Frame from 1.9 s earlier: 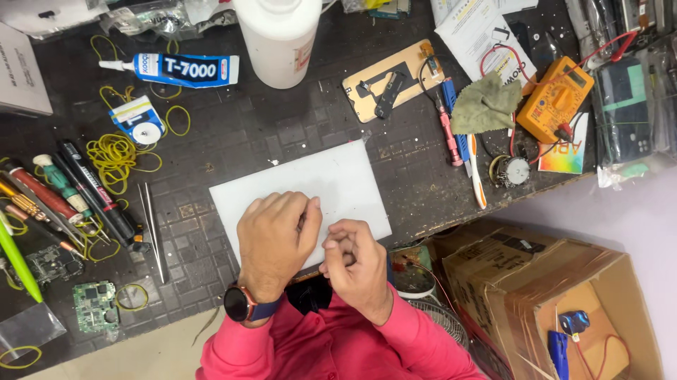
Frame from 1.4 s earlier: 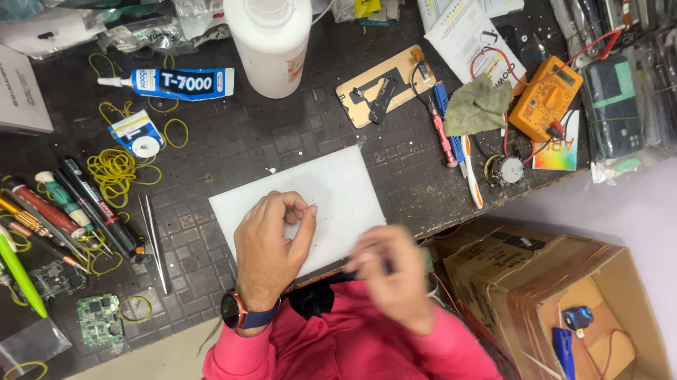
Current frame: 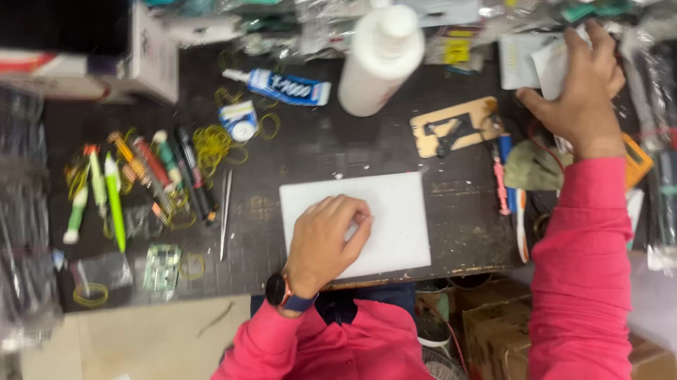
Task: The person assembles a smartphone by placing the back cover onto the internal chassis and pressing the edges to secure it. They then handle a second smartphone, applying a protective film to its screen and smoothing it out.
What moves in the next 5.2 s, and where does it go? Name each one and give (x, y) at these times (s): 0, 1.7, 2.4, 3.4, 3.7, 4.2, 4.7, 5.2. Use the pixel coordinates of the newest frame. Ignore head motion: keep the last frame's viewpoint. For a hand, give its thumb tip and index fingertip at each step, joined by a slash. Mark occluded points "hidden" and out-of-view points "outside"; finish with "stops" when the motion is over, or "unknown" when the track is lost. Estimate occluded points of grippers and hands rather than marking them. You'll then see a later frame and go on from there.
dark purple smartphone: hidden hidden hidden (391, 252) (393, 252) (378, 217) (373, 224) (368, 226)
white CROWN foam pouch: (561, 69) hidden (583, 157) (526, 258) (579, 249) (583, 235) (583, 210) (518, 83)
left hand: (368, 219)/(362, 215) (365, 221)/(360, 219) (367, 221)/(360, 219) (338, 224)/(357, 217) (340, 230)/(348, 220) (351, 236)/(343, 220) (341, 242)/(341, 221) (347, 253)/(334, 238)

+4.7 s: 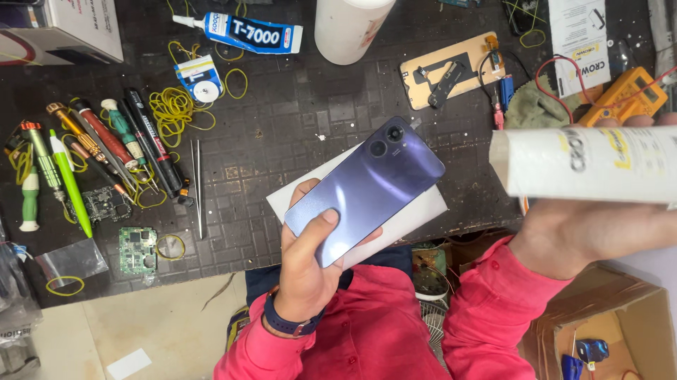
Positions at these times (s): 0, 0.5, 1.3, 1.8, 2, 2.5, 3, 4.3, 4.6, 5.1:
dark purple smartphone: (365, 190) (359, 193) (320, 192) (328, 179) (330, 174) (299, 172) (312, 178) (380, 211) (370, 194) (362, 187)
white CROWN foam pouch: (598, 164) (528, 21) (519, 12) stops
white foam work pad: (358, 204) (358, 204) (355, 191) (354, 181) stops
left hand: (330, 212)/(330, 189) (338, 223)/(323, 208) (264, 223)/(295, 167) (321, 227)/(305, 158) (329, 228)/(320, 138) (295, 176)/(313, 129) (302, 176)/(331, 135) (351, 218)/(350, 201) (341, 203)/(335, 186) (338, 199)/(319, 179)
right hand: outside/(665, 125) (651, 20)/(620, 20) (359, 216)/(388, 171) (368, 257)/(372, 217) (361, 245)/(362, 206) (392, 213)/(383, 206) (380, 222)/(379, 182) (418, 200)/(432, 187) (410, 190)/(414, 174) (409, 190)/(424, 169)

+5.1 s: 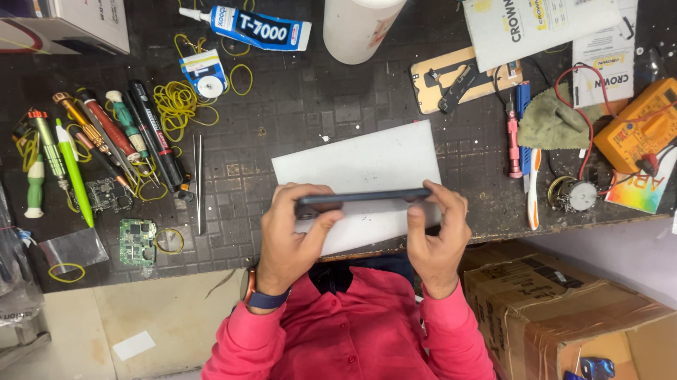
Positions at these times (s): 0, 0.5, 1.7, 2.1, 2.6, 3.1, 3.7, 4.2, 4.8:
dark purple smartphone: (363, 198) (299, 182) (310, 182) (310, 187) (311, 186) (316, 189) (323, 195) stops
gold phone display panel: (465, 79) (465, 79) (465, 79) (464, 77) (482, 66) stops
small black phone part: (457, 91) (457, 91) (457, 91) (468, 80) (480, 68) (490, 72) stops
left hand: (337, 210)/(318, 189) (261, 197)/(253, 182) (293, 213)/(279, 192) (291, 215)/(278, 193) (292, 215)/(280, 194) (294, 218)/(280, 200) (303, 206)/(283, 183) stops
right hand: (412, 202)/(428, 182) (409, 204)/(422, 182) (416, 203)/(410, 161) (415, 131)/(417, 90) (452, 99)/(462, 65) (380, 160)/(378, 130) (428, 173)/(432, 154) (515, 187)/(530, 175) (626, 231)/(632, 215)

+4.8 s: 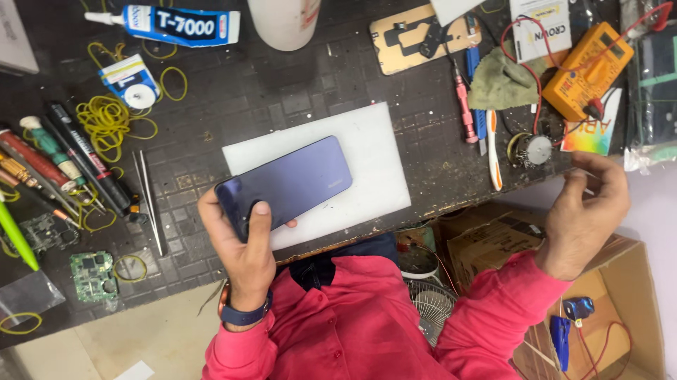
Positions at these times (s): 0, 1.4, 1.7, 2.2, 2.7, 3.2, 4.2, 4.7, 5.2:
dark purple smartphone: (284, 188) (278, 182) (278, 177) (267, 178) (270, 203) (275, 210) (293, 201) (305, 202) (301, 194)
blue-handled pry blade: (477, 100) (477, 100) (469, 100) (565, 116) (422, 224) (405, 178) (389, 154) (367, 150) (369, 144)
left hand: (263, 204)/(238, 185) (254, 204)/(233, 185) (248, 205)/(220, 179) (257, 221)/(226, 190) (280, 253)/(244, 199) (269, 287)/(292, 189) (245, 173)/(312, 147) (256, 163)/(319, 142) (255, 160)/(315, 141)
right hand: (576, 173)/(579, 156) (477, 152)/(485, 149) (498, 150)/(499, 150) (626, 150)/(609, 155) (445, 161)/(437, 152) (381, 163)/(388, 148) (356, 147)/(345, 132) (343, 145)/(342, 141) (342, 150)/(340, 142)

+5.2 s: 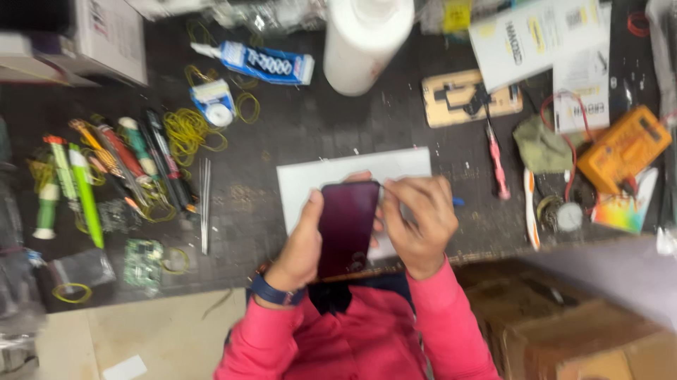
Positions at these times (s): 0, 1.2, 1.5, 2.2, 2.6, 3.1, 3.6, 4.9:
dark purple smartphone: (347, 227) (352, 242) (349, 242) (349, 245) (350, 242) (348, 237) (352, 245) (350, 261)
blue-handled pry blade: (423, 194) (437, 208) (440, 206) (446, 200) (430, 172) (428, 171) (441, 169) (429, 182)
left hand: (314, 190)/(366, 182) (319, 198)/(370, 186) (316, 197)/(368, 185) (321, 196)/(370, 187) (319, 194)/(370, 182) (314, 192)/(360, 172) (320, 204)/(360, 175) (339, 212)/(381, 193)
right hand: (392, 194)/(393, 187) (400, 202)/(405, 198) (402, 201)/(405, 197) (396, 203)/(392, 195) (385, 186)/(381, 180) (377, 189)/(373, 180) (384, 192)/(374, 189) (391, 215)/(402, 215)

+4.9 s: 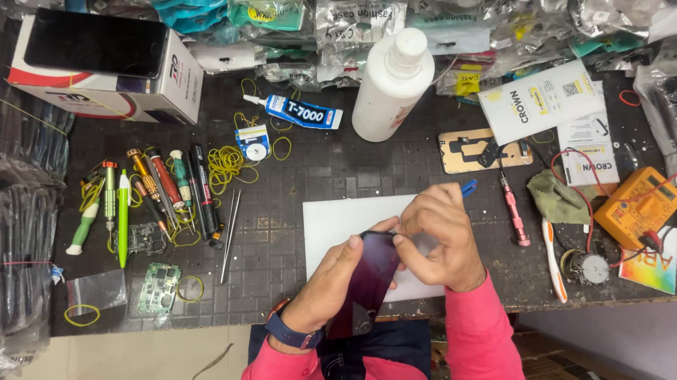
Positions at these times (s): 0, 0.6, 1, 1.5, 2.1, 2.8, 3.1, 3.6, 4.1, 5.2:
dark purple smartphone: (363, 283) (365, 286) (364, 286) (364, 284) (362, 282) (360, 277) (360, 278) (359, 277) (363, 278) (363, 269)
blue-handled pry blade: (436, 208) (433, 207) (431, 209) (426, 212) (428, 213) (423, 215) (422, 216) (424, 217) (436, 222) (432, 224)
left hand: (354, 232)/(392, 223) (357, 236)/(397, 227) (354, 234)/(396, 226) (348, 232)/(392, 222) (346, 230)/(390, 225) (336, 228)/(381, 219) (337, 229)/(381, 220) (336, 228)/(379, 220) (339, 228)/(383, 220) (339, 220)/(380, 212)
right hand: (401, 237)/(411, 235) (397, 243)/(417, 242) (399, 241)/(414, 238) (386, 254)/(409, 236) (384, 252)/(414, 237) (386, 240)/(401, 224) (386, 241)/(401, 229) (384, 237)/(400, 225) (386, 235)/(405, 226) (391, 226)/(400, 213)

